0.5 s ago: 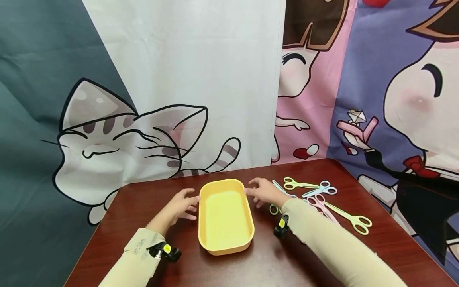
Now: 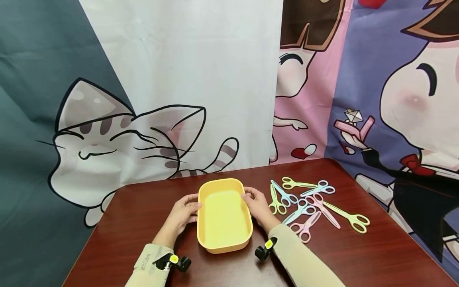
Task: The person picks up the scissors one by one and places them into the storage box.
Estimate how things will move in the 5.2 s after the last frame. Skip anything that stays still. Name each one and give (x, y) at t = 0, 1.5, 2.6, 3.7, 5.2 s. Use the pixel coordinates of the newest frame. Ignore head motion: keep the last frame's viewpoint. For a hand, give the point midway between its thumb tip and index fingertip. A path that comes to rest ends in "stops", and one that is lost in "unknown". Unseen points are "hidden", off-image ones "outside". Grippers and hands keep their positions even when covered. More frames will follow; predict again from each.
light green scissors: (275, 201) (272, 194) (262, 187) (222, 189) (223, 198)
right hand: (241, 192) (270, 202) (263, 192) (224, 190) (226, 199)

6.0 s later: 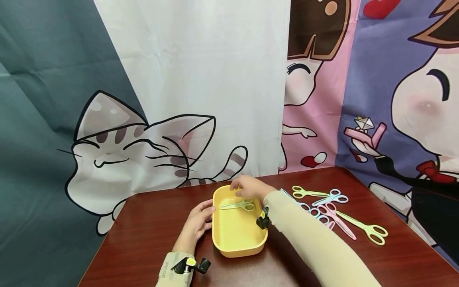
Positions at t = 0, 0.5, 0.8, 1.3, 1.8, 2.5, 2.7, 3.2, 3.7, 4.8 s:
light blue scissors: (294, 202) (294, 202) (294, 202) (294, 202) (294, 202) (286, 204) (282, 204) (278, 204) stops
right hand: (234, 193) (274, 186) (286, 192) (292, 204) (293, 209) (284, 213) (278, 214) (276, 207) stops

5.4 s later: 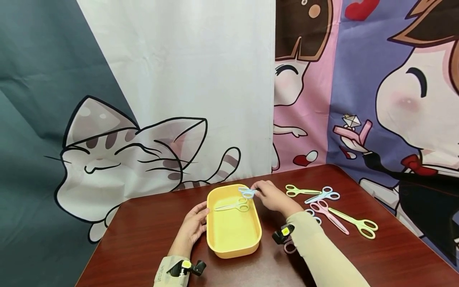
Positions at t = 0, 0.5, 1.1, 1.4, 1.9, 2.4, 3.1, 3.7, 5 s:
light blue scissors: (250, 192) (220, 198) (221, 209) (221, 214) (220, 216) (221, 220) stops
light green scissors: (356, 222) (356, 222) (356, 222) (356, 222) (356, 222) (356, 222) (356, 222) (356, 222) (338, 213)
right hand: (254, 194) (225, 200) (227, 210) (227, 210) (228, 213) (228, 218) (228, 219) (230, 202) (342, 211)

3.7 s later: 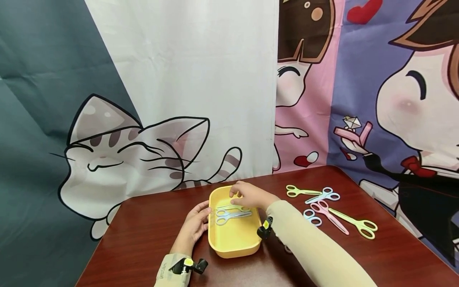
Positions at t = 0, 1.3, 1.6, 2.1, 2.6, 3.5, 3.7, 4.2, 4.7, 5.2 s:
light green scissors: (356, 223) (338, 213) (341, 214) (340, 210) (316, 195) (235, 197) (229, 203) (224, 214) (226, 225) (225, 226)
right hand: (231, 201) (342, 211) (342, 216) (342, 214) (317, 199) (235, 200) (230, 205) (226, 218) (227, 228) (227, 232)

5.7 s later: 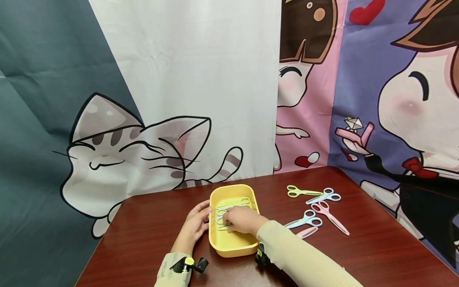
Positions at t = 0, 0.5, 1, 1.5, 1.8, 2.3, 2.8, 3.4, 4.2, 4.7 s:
pink scissors: (328, 214) (328, 214) (328, 214) (328, 214) (321, 211) (325, 213) (325, 211) (286, 202) (230, 217) (226, 229)
right hand: (226, 231) (226, 231) (236, 203) (298, 202) (323, 210) (332, 218) (332, 215) (293, 204) (240, 214) (235, 226)

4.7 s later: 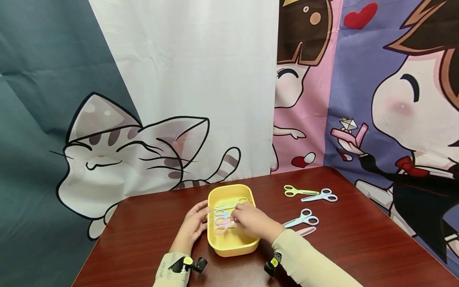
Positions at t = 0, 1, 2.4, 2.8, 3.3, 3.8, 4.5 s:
pink scissors: (228, 225) (227, 236) (228, 237) stops
right hand: (234, 226) (234, 236) (235, 234) (235, 234) (230, 234) (228, 237) (227, 224)

